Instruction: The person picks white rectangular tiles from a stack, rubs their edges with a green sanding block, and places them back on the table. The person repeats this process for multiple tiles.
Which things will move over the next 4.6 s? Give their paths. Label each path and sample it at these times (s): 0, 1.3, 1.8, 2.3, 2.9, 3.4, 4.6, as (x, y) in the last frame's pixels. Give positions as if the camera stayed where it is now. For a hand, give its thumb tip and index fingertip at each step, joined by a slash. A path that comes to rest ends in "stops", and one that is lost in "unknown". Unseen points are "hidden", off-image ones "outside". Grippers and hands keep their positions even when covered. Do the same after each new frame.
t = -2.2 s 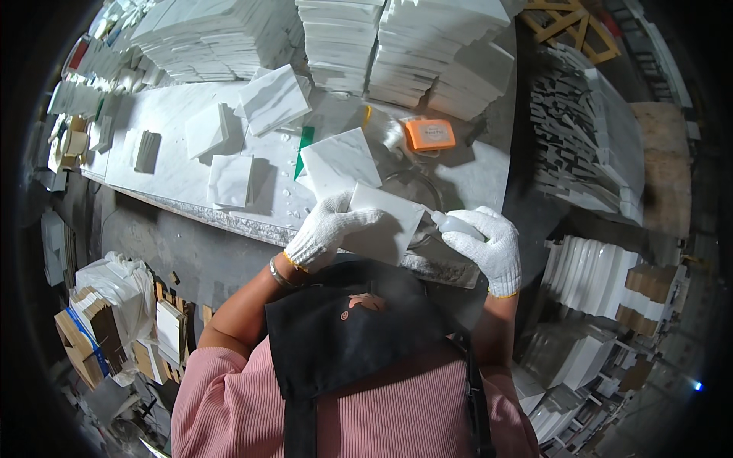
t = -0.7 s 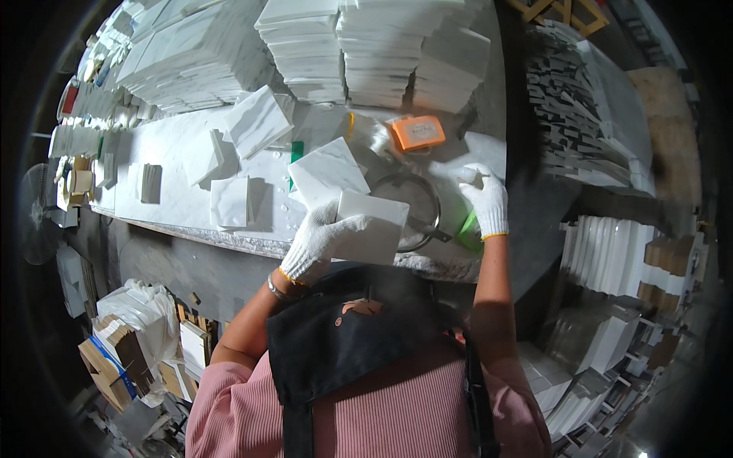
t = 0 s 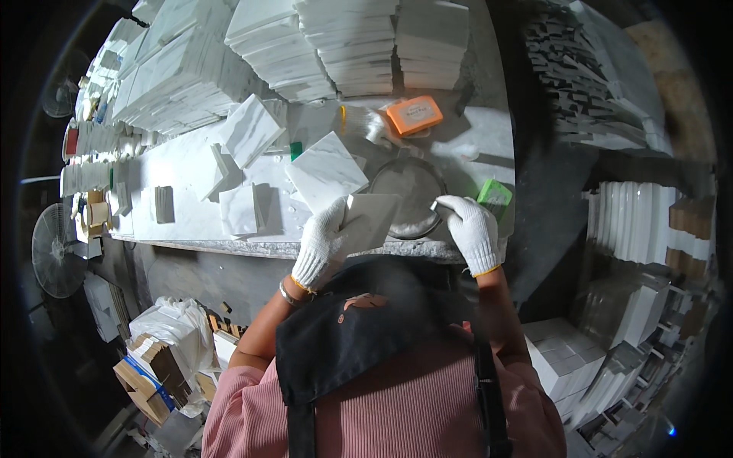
white square marble tile: (365, 223) (359, 219) (330, 180) (343, 179) (346, 180) (345, 178) (355, 176)
green sanding block: (494, 198) (494, 198) (494, 198) (494, 198) (477, 194) (393, 196) (396, 172)
thin metal scraper blade: hidden (443, 206) (437, 208) (422, 218) stops
left hand: (361, 222)/(360, 211) (352, 221)/(353, 198) (336, 171)/(343, 151) (349, 209)/(340, 146) (343, 216)/(338, 150) (355, 214)/(345, 146) (358, 208)/(351, 148)
right hand: (444, 210)/(440, 199) (441, 224)/(440, 208) (451, 222)/(454, 216) (457, 213)/(466, 204) (474, 204)/(491, 173) (390, 201)/(406, 159) (396, 190)/(413, 149)

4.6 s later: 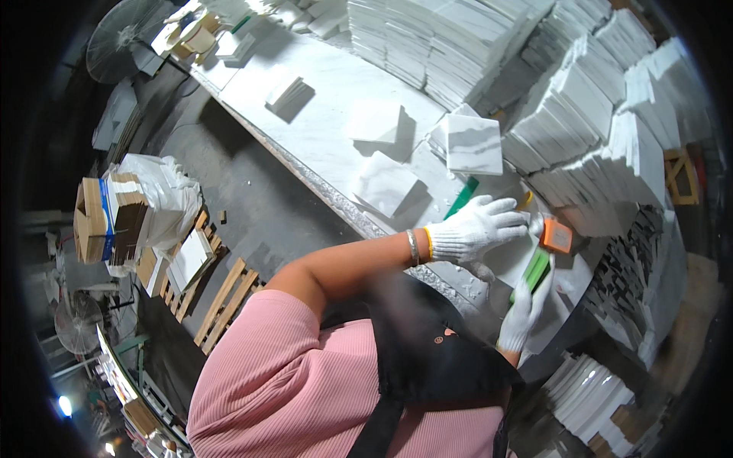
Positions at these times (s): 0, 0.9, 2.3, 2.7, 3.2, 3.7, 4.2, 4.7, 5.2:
white square marble tile: (504, 248) (499, 248) (499, 247) (498, 246) (497, 245) (496, 242) (514, 267) (519, 262) (518, 234)
green sanding block: (534, 271) (543, 322) (553, 330) stops
thin metal scraper blade: (512, 308) (512, 308) (508, 267) (515, 266) (506, 268) (519, 279) (521, 269) (523, 257) (525, 243)
left hand: (481, 269)/(522, 230) (476, 271)/(520, 228) (481, 265)/(519, 228) (481, 256)/(518, 226) (477, 262)/(518, 225) (475, 267)/(521, 225) (491, 305)/(534, 248) (481, 296)/(553, 224) (490, 284)/(533, 183)
right hand: (523, 282)/(545, 262) (535, 324)/(557, 319) (514, 283)/(517, 270) (522, 285)/(527, 269) (513, 285)/(515, 272) (515, 296)/(526, 279) (520, 291)/(533, 284) (534, 292)/(533, 278) (540, 263)/(542, 247)

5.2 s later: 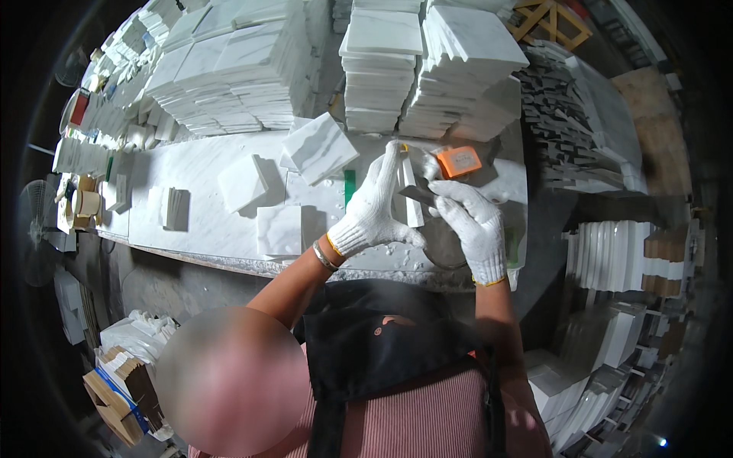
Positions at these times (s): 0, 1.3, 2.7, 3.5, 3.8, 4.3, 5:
white square marble tile: (409, 192) (391, 204) (395, 209) (395, 208) (398, 207) (406, 238) (408, 258)
thin metal scraper blade: (419, 196) (414, 212) (424, 205) (421, 202) (416, 221) (457, 253) hidden
left hand: (419, 249)/(389, 140) (401, 208)/(391, 185) (398, 212)/(385, 190) (395, 210)/(385, 190) (394, 202)/(387, 184) (404, 215)/(407, 214) (410, 237)/(404, 232)
right hand: (443, 203)/(436, 188) (442, 222)/(427, 204) (433, 233)/(433, 205) (438, 221)/(432, 199) (431, 246)/(429, 218) (460, 255)/(466, 243) (468, 231)/(469, 210)

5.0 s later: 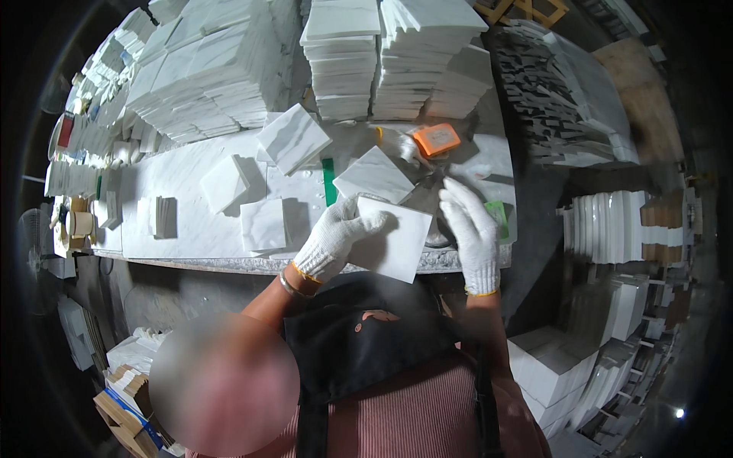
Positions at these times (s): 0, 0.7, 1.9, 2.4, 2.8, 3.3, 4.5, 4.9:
white square marble tile: (388, 238) (400, 246) (376, 198) (380, 202) (393, 210) stops
green sanding block: (496, 219) (496, 219) (490, 215) (480, 219) (436, 191) (436, 197) (445, 194) (452, 196)
left hand: (387, 216)/(382, 213) (385, 224)/(396, 213) (369, 193)/(354, 149) (379, 240)/(386, 176) (385, 235)/(395, 187) (390, 233)/(398, 188) (390, 234)/(398, 188) (380, 234)/(400, 199)
right hand: (447, 205)/(448, 184) (411, 260)/(421, 209) (481, 220)/(498, 199) (488, 220)/(487, 202) (439, 192)/(439, 175) (433, 201)/(445, 181) (445, 194)/(451, 181) (458, 196)/(454, 180)

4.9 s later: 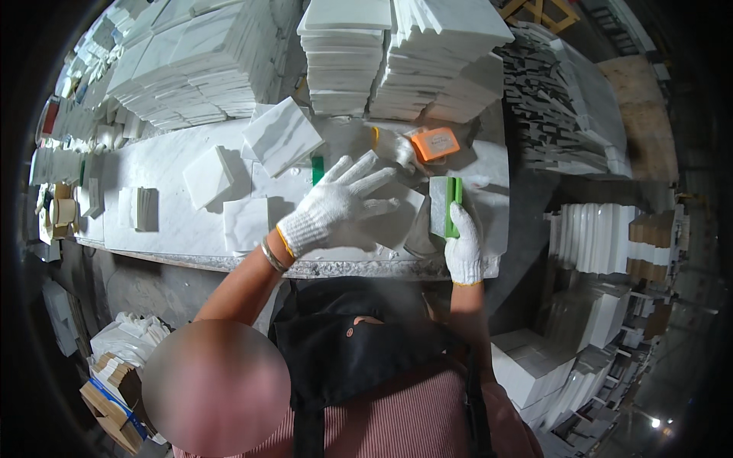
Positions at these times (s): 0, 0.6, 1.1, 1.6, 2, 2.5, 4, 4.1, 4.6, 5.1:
white square marble tile: (387, 214) (389, 198) (393, 199) (393, 201) (393, 201) (392, 203) (389, 200) (390, 200) (387, 196) (408, 211)
green sanding block: (447, 206) (440, 210) (437, 209) (433, 200) (431, 193) (431, 211) (491, 232) stops
left hand: (369, 241)/(393, 207) (380, 240)/(384, 176) (380, 236)/(394, 181) (378, 235)/(395, 182) (378, 233)/(395, 183) (376, 235)/(394, 184) (371, 230)/(391, 179) (367, 227)/(391, 179) (375, 230)/(393, 173) (377, 224)/(367, 176)
right hand: (452, 205)/(449, 188) (445, 209)/(439, 185) (436, 214)/(440, 184) (429, 204)/(442, 172) (427, 196)/(435, 170) (426, 221)/(441, 184) (414, 235)/(440, 191) (397, 233)/(420, 179) (413, 208)/(422, 203) (436, 225)/(434, 224)

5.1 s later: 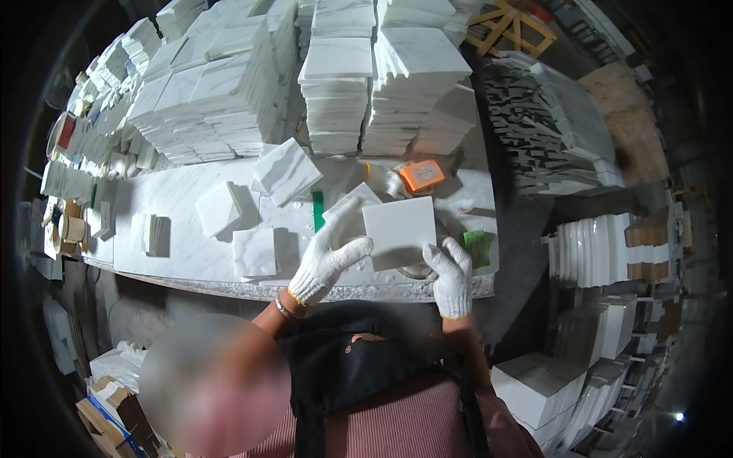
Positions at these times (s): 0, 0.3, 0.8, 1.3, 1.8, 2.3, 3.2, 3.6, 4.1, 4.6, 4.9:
white square marble tile: (400, 232) (394, 249) (403, 261) (400, 264) (402, 263) (417, 261) (437, 247) (438, 251) (407, 266) (394, 271) (391, 273)
left hand: (371, 242)/(362, 204) (384, 254)/(391, 242) (393, 261)/(398, 255) (393, 256)/(398, 255) (394, 268)/(396, 256) (404, 256)/(411, 242) (406, 277)/(379, 198) (349, 208)/(349, 184) (401, 255)/(400, 241) (383, 252)/(388, 249) (383, 251)/(386, 251)
right hand: (426, 245)/(425, 245) (422, 260)/(425, 252) (467, 233)/(450, 230) (443, 243)/(441, 222) (443, 233)/(448, 212) (444, 254)/(435, 248) (463, 263)/(462, 244) (464, 266)/(463, 243) (425, 273)/(423, 260) (454, 245)/(441, 236) (420, 275)/(425, 237)

